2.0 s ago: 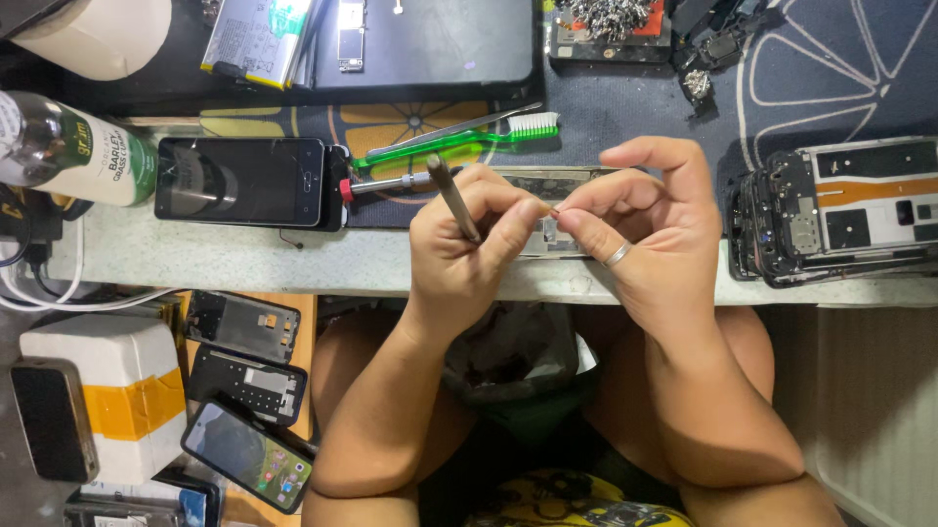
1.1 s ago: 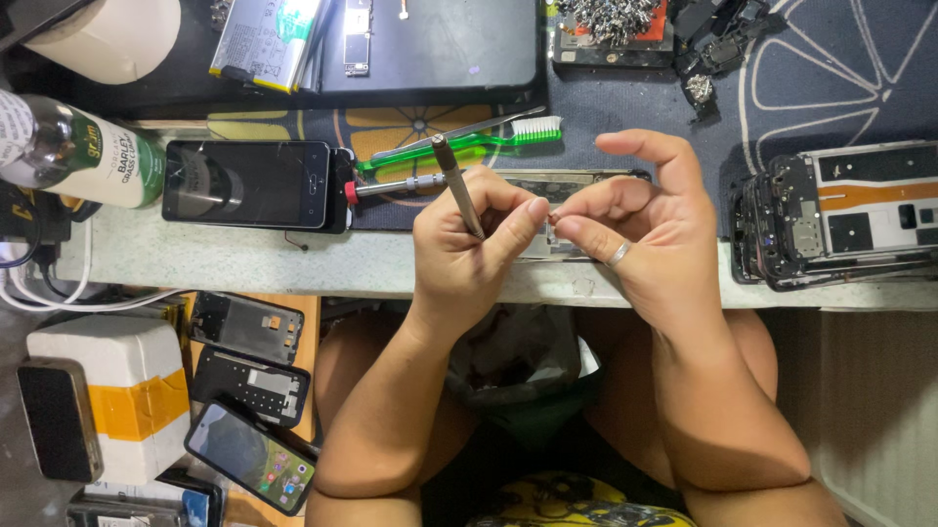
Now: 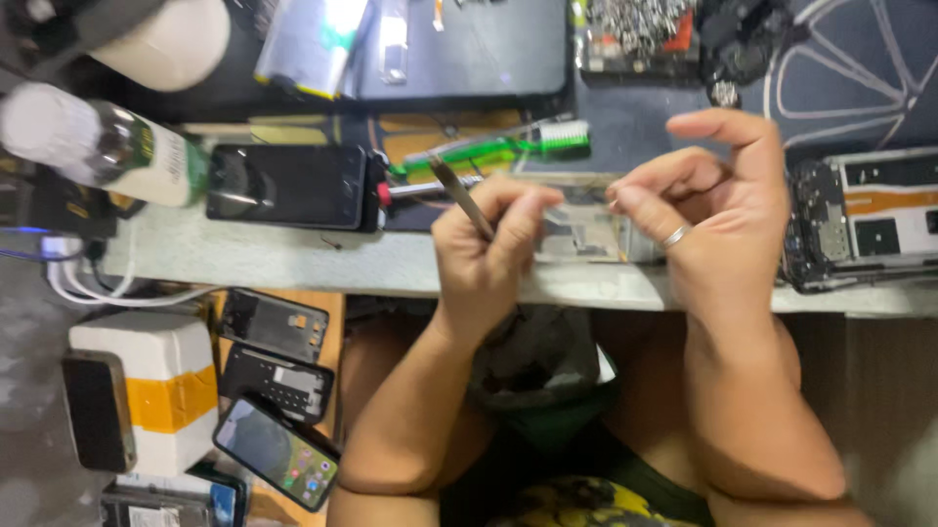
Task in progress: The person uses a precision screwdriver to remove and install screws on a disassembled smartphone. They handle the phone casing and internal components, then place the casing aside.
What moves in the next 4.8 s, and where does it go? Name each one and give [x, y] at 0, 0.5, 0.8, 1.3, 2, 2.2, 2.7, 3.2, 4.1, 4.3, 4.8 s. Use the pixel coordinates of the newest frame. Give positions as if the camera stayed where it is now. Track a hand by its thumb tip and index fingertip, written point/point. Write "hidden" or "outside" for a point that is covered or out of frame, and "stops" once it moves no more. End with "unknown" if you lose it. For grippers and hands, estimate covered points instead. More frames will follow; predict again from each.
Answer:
metal craft knife: [465, 202] [547, 269] [547, 271] [546, 272] [486, 236] [489, 233] [398, 250] [471, 265] [459, 261] [417, 266] [501, 294]
left hand: [532, 201]/[550, 206] [579, 236]/[574, 231] [578, 237]/[566, 235] [575, 235]/[566, 233] [578, 234]/[545, 238] [570, 224]/[555, 238] [312, 267]/[431, 230] [552, 248]/[531, 212] [549, 228]/[512, 198] [465, 235]/[439, 226] [575, 266]/[563, 243]
right hand: [625, 197]/[687, 131] outside outside [444, 0]/outside [628, 265]/[649, 171] [637, 289]/[634, 186] [632, 283]/[667, 144] [633, 273]/[674, 137] [620, 222]/[646, 200] [633, 210]/[662, 188] [605, 231]/[635, 195]

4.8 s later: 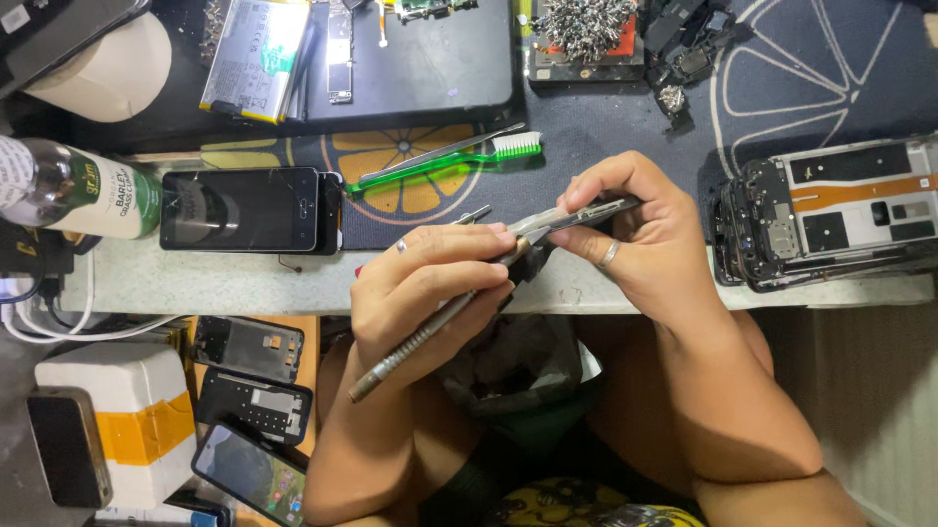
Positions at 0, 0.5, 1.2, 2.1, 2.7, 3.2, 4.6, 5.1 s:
metal craft knife: [440, 318] [441, 333] [467, 356] [462, 344] [464, 343] [459, 373] [476, 341] [473, 354]
stripped phone frame: [545, 224] [540, 228] [543, 228] [539, 229] [538, 232] [541, 231] [543, 245] [536, 248]
left hand: [514, 284]/[496, 264] [512, 284]/[498, 272] [517, 291]/[514, 279] [522, 284]/[509, 280] [523, 281]/[514, 275] [526, 289]/[524, 282] [531, 283]/[527, 275] [534, 292]/[529, 285]
right hand: [553, 240]/[578, 203] [557, 239]/[584, 206] [557, 238]/[585, 208] [554, 238]/[584, 210] [553, 243]/[583, 212] [553, 241]/[584, 213] [583, 262]/[588, 245] [572, 271]/[582, 262]

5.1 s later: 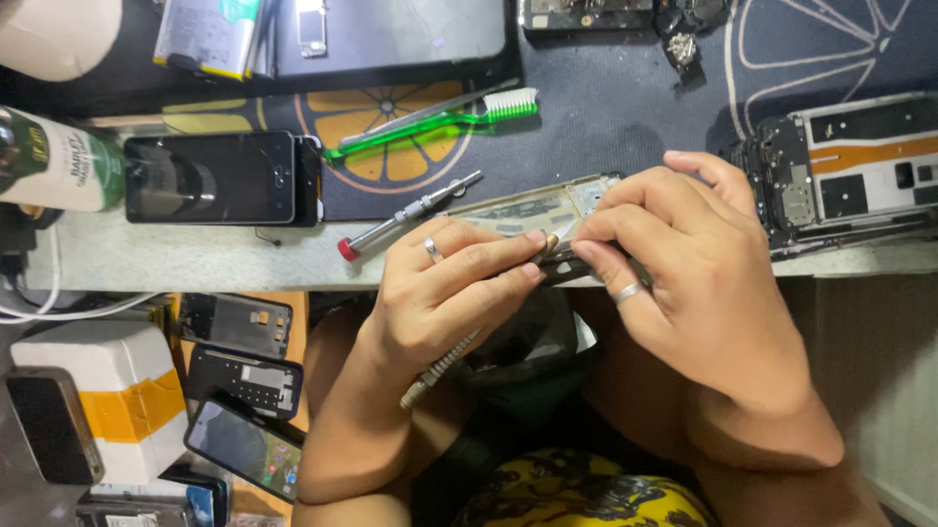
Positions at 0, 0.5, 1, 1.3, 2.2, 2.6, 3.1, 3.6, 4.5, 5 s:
metal craft knife: [466, 340] [472, 342] [475, 341] [475, 346] [431, 247] [427, 210] [465, 157] [466, 146] [496, 191] [451, 182]
stripped phone frame: [536, 218] [535, 216] [535, 214] [531, 209] [518, 118] [592, 121] [604, 110] [619, 90] [594, 86] [604, 94]
left hand: [533, 269]/[528, 263] [534, 277]/[532, 268] [536, 280]/[531, 265] [531, 273]/[529, 259] [487, 193]/[466, 175] [500, 144]/[471, 127] [523, 83]/[491, 74] [540, 78]/[510, 47] [550, 129]/[556, 108] [556, 132]/[540, 116]
right hand: [576, 246]/[588, 235] [594, 258]/[596, 237] [606, 258]/[584, 244] [596, 221]/[611, 218] [514, 273]/[553, 132] [628, 158]/[634, 116] [603, 146]/[628, 101] [633, 124]/[652, 89] [617, 121]/[638, 94] [628, 125]/[653, 100]

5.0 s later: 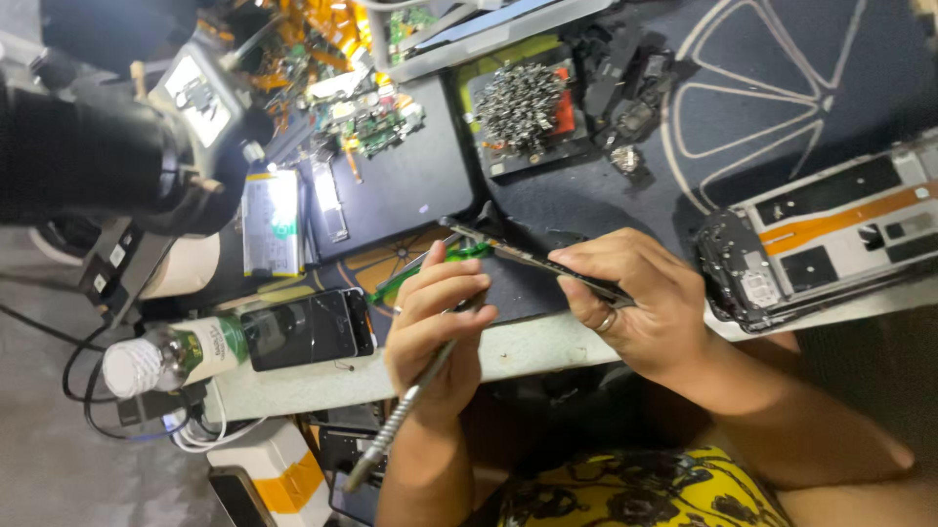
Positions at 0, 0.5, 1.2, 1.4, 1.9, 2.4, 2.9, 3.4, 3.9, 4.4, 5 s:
metal craft knife: [422, 381] [440, 372] [433, 370] [425, 367] [438, 385] [456, 393] [413, 347] [441, 373] [472, 386] [409, 350] [433, 365]
left hand: [500, 304]/[476, 313] [511, 301]/[471, 312] [496, 301]/[476, 311] [502, 287]/[472, 303] [508, 290]/[480, 313] [509, 302]/[484, 323] [502, 287]/[469, 295] [512, 284]/[482, 317] [508, 302]/[485, 316] [495, 285]/[455, 294] [512, 281]/[471, 306]

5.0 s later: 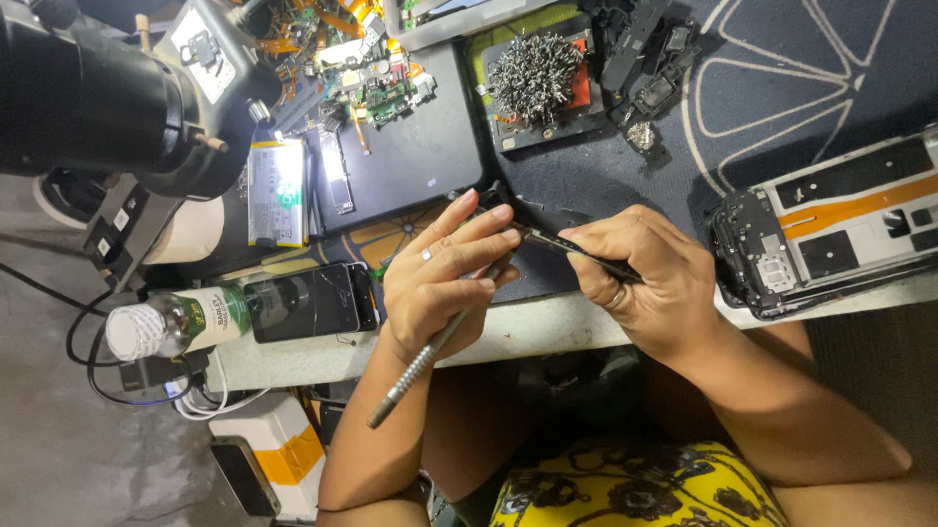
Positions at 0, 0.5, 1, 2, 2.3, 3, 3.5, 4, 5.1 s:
metal craft knife: [437, 341] [476, 360] [469, 356] [470, 348] [467, 368] [465, 363] [470, 363] [469, 366] [472, 359]
stripped phone frame: [545, 240] [537, 235] [522, 230] [526, 244] [527, 235] [538, 243] stops
left hand: [520, 260]/[477, 283] [520, 266]/[498, 293] [521, 259]/[493, 289] [524, 269]/[493, 290] [519, 276]/[489, 298] [532, 282]/[489, 307] [533, 280]/[495, 305] [534, 282]/[490, 304] [543, 280]/[497, 298]
right hand: [567, 257]/[581, 238] [565, 257]/[579, 237] [537, 249]/[534, 212] [537, 242]/[537, 230] [552, 248]/[552, 226] stops

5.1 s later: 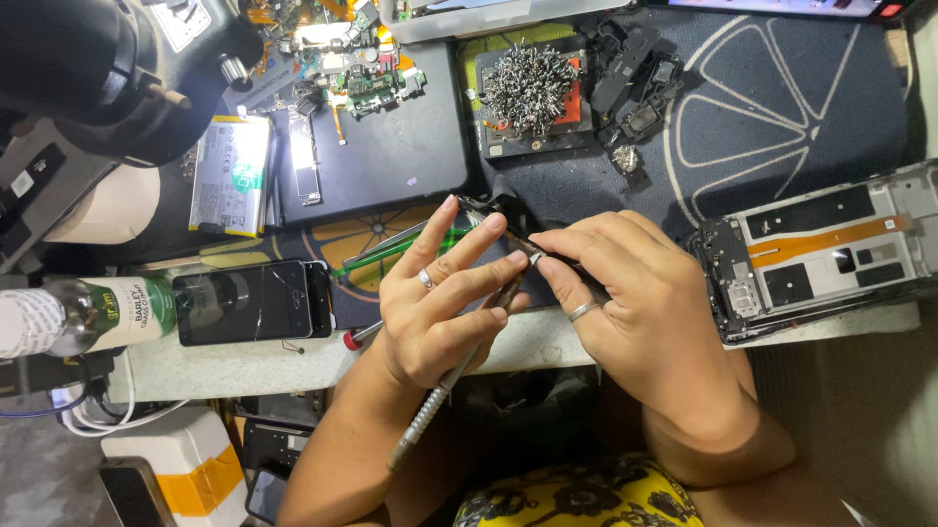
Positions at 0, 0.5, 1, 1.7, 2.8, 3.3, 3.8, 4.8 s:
metal craft knife: [454, 370] [463, 381] [474, 387] [483, 393] [483, 392] [483, 391] [476, 390] [478, 383]
left hand: [529, 290]/[490, 304] [524, 288]/[501, 310] [522, 289]/[508, 307] [522, 282]/[509, 310] [520, 295]/[502, 315] [518, 302]/[498, 312] [523, 290]/[499, 309] [511, 293]/[501, 302]

